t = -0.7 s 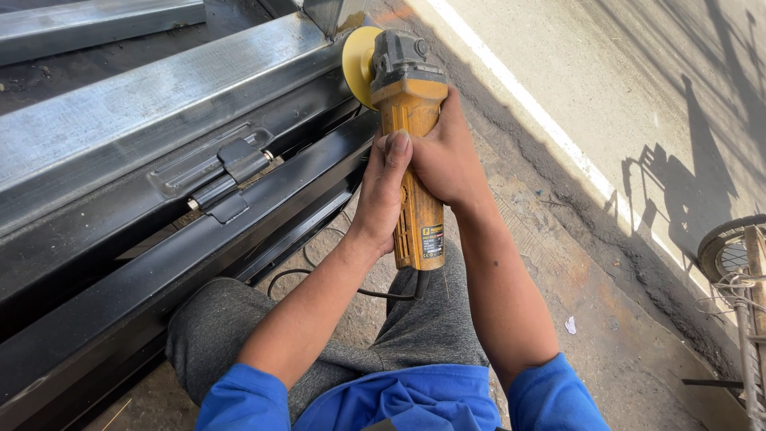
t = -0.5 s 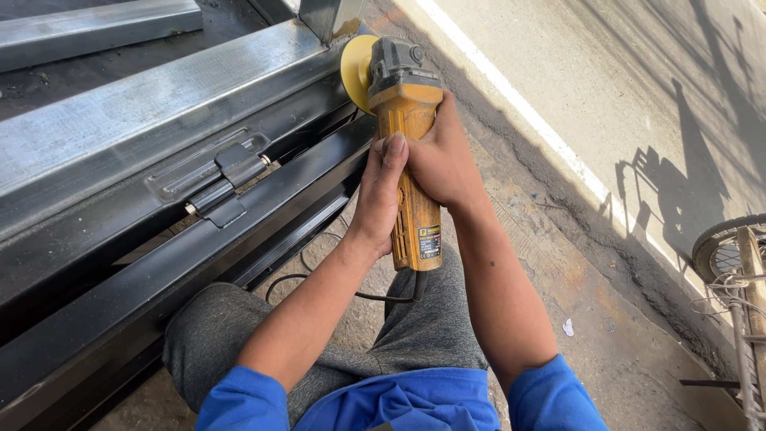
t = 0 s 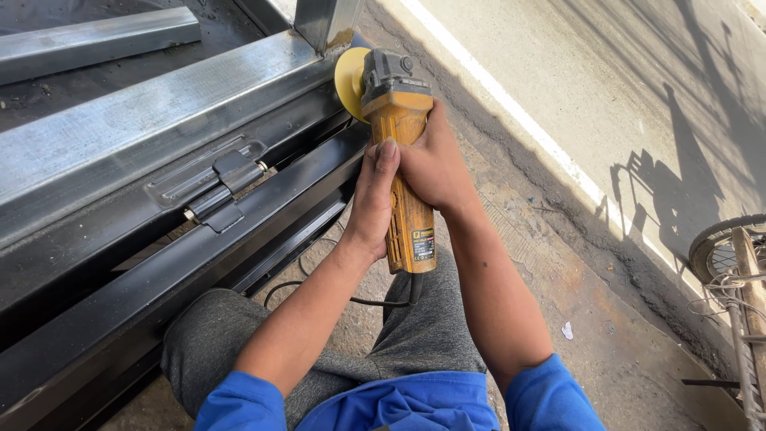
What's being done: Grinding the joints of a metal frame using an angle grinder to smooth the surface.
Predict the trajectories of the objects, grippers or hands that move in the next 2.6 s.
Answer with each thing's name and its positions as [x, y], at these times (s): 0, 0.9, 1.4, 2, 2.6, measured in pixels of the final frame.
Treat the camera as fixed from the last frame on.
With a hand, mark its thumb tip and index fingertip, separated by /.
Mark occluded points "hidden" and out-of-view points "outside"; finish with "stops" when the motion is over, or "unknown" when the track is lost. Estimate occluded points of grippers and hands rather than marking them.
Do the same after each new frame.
yellow angle grinder: [399, 151] [401, 150] [404, 143] [501, 210] [476, 242]
left hand: [395, 139]/[404, 133] [402, 136]/[401, 118] [404, 132]/[410, 131] [498, 287]/[474, 209] [450, 290]/[453, 295]
right hand: [379, 140]/[409, 98] [382, 140]/[409, 100] [383, 140]/[412, 95] [486, 209]/[521, 187] [499, 235]/[473, 210]

